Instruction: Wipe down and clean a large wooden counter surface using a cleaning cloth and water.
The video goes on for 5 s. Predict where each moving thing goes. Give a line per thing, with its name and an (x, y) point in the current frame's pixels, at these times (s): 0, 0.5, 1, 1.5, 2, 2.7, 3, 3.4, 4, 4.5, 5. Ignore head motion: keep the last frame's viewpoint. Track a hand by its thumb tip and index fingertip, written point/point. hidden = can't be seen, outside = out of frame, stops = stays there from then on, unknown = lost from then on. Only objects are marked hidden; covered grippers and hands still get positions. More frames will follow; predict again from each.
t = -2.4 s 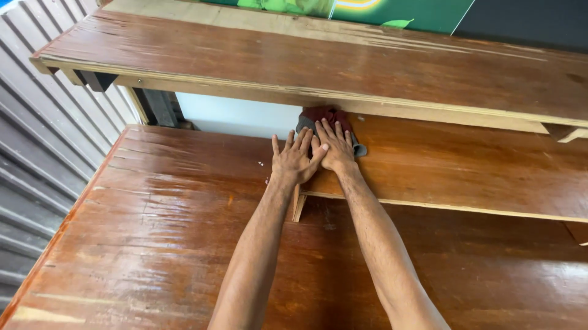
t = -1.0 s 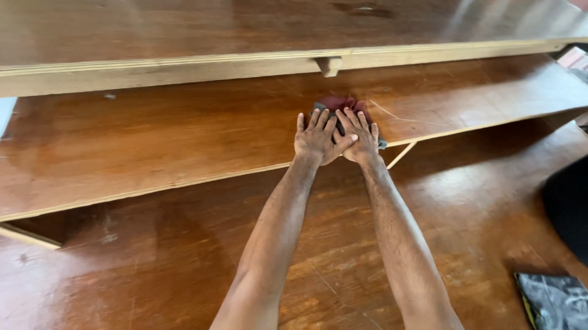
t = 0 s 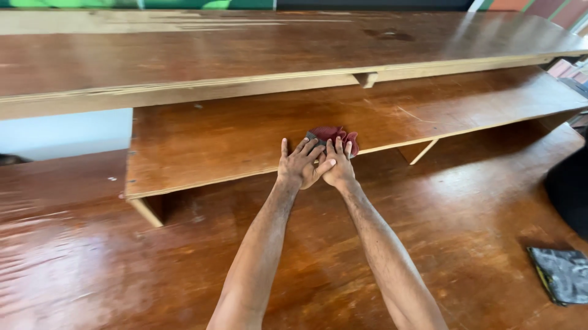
maroon and gray cleaning cloth: (333, 143) (290, 153) (260, 165) (165, 193) (135, 244) (167, 180) (163, 161) (156, 158) (65, 187) (129, 208) (166, 257)
left hand: (334, 162)/(324, 149) (277, 174)/(276, 161) (254, 196)/(247, 174) (167, 233)/(156, 197) (137, 255)/(136, 231) (151, 201)/(160, 182) (148, 178)/(156, 163) (143, 168)/(147, 157) (54, 209)/(50, 195) (125, 229)/(120, 212) (169, 284)/(160, 264)
right hand: (320, 155)/(330, 141) (280, 165)/(288, 153) (254, 177)/(262, 172) (160, 213)/(171, 202) (141, 246)/(137, 231) (176, 216)/(171, 180) (169, 195)/(167, 162) (150, 181)/(154, 155) (75, 215)/(59, 192) (139, 232)/(123, 210) (169, 286)/(158, 265)

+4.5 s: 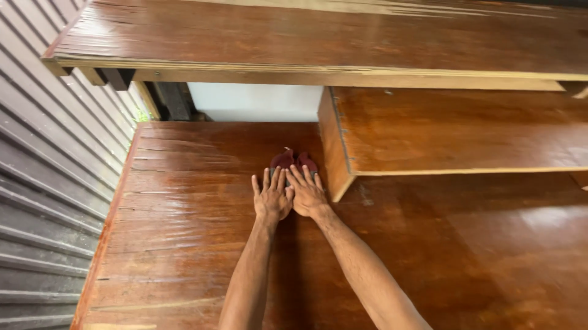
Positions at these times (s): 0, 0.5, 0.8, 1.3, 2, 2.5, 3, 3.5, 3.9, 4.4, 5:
maroon and gray cleaning cloth: (293, 170) (323, 220) (334, 214) (370, 187) (532, 183) (544, 194) (465, 197) (350, 228) (356, 241) (446, 221) outside
left hand: (291, 187)/(284, 171) (324, 245)/(314, 225) (339, 236)/(327, 215) (379, 205)/(361, 189) (540, 196)/(521, 180) (547, 207)/(531, 189) (470, 209)/(453, 192) (354, 244)/(334, 226) (367, 257)/(342, 240) (456, 235)/(429, 218) outside
right hand: (297, 192)/(286, 171) (326, 247)/(315, 225) (342, 239)/(329, 213) (368, 206)/(363, 186) (531, 197)/(524, 180) (541, 203)/(540, 188) (455, 206)/(454, 191) (350, 247)/(338, 223) (358, 259)/(346, 239) (447, 236)/(437, 217) outside

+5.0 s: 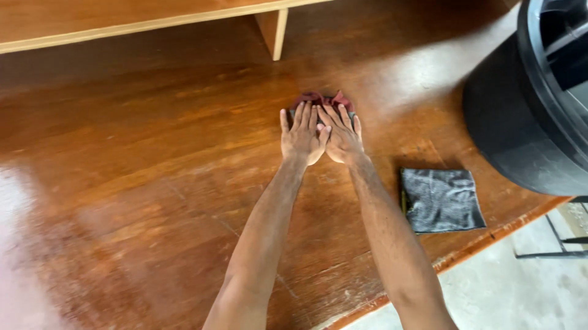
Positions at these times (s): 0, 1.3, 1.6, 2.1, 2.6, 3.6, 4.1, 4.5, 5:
maroon and gray cleaning cloth: (323, 111) (6, 248) outside (51, 252) (264, 168) (303, 185) (142, 227) outside outside
left hand: (329, 127)/(315, 108) outside outside (72, 270)/(37, 256) (277, 184)/(251, 165) (304, 204)/(287, 178) (146, 253)/(124, 225) outside outside
right hand: (321, 125)/(318, 108) outside outside (55, 281)/(38, 257) (267, 189)/(257, 167) (293, 201)/(292, 175) (137, 254)/(129, 222) outside outside

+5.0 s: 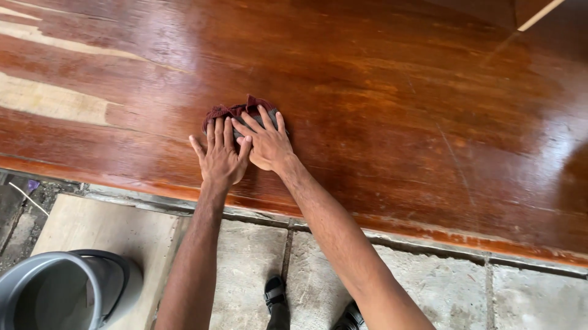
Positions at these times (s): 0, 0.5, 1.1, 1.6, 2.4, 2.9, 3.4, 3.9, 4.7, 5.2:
maroon and gray cleaning cloth: (243, 123) (376, 137) (508, 167) (477, 172) (251, 144) (257, 163) (402, 178) (541, 205) (432, 210) (269, 185)
left hand: (248, 138)/(228, 120) (381, 155)/(360, 132) (512, 184)/(492, 157) (476, 187)/(463, 161) (243, 160)/(233, 137) (262, 184)/(241, 163) (407, 197)/(383, 172) (547, 226)/(525, 195) (422, 237)/(426, 205) (263, 215)/(258, 181)
right hand: (240, 140)/(233, 121) (371, 153)/(368, 134) (498, 176)/(499, 159) (462, 180)/(469, 163) (237, 160)/(236, 137) (251, 184)/(246, 163) (395, 195)/(390, 174) (532, 217)/(532, 196) (411, 222)/(430, 203) (252, 203)/(266, 179)

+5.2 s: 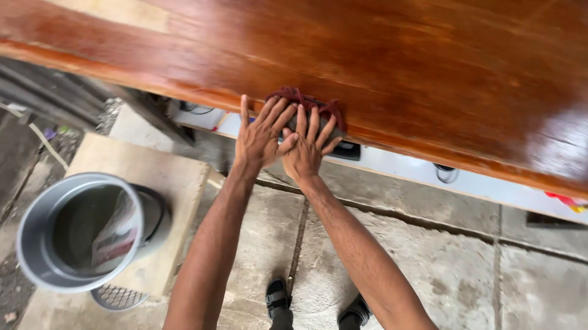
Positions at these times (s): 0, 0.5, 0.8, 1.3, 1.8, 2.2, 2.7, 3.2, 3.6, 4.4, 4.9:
maroon and gray cleaning cloth: (305, 113) (170, 80) (128, 57) (61, 42) (23, 33) (34, 34) (8, 19) (59, 48) (146, 79) (303, 106) (392, 132)
left hand: (297, 138)/(295, 107) (168, 98)/(151, 74) (124, 72)/(106, 51) (54, 46)/(38, 34) (7, 35)/outside (2, 21)/(20, 33) outside (70, 70)/(50, 56) (154, 97)/(133, 77) (314, 128)/(301, 103) (405, 157)/(395, 131)
right hand: (286, 131)/(302, 108) (175, 99)/(156, 73) (142, 80)/(113, 50) (81, 65)/(48, 37) (35, 78)/outside (23, 58)/(12, 46) (14, 52)/(1, 44) (80, 77)/(54, 63) (163, 106)/(140, 91) (303, 133)/(292, 113) (384, 158)/(378, 140)

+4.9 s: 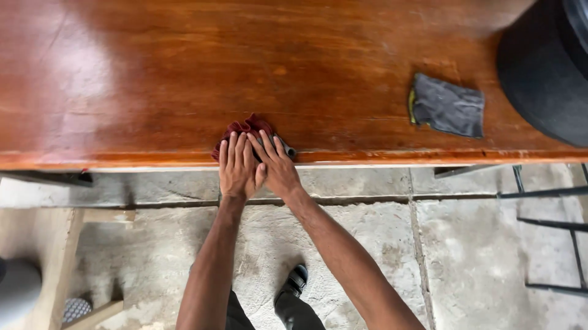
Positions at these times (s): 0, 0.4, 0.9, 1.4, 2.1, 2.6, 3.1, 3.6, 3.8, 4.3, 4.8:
maroon and gray cleaning cloth: (252, 139) (336, 137) (442, 128) (489, 131) (394, 138) (325, 119) (338, 67) (354, 2) outside outside outside
left hand: (263, 165)/(249, 139) (348, 163)/(334, 137) (462, 155)/(450, 126) (504, 159)/(497, 129) (402, 160)/(397, 134) (317, 128)/(318, 108) (333, 69)/(333, 56) (348, 4)/outside outside outside (348, 3)/outside
right hand: (258, 166)/(247, 149) (333, 161)/(324, 145) (428, 151)/(434, 129) (481, 156)/(487, 134) (378, 164)/(387, 139) (306, 133)/(311, 114) (323, 77)/(326, 62) (340, 15)/(341, 4) outside outside (346, 1)/outside

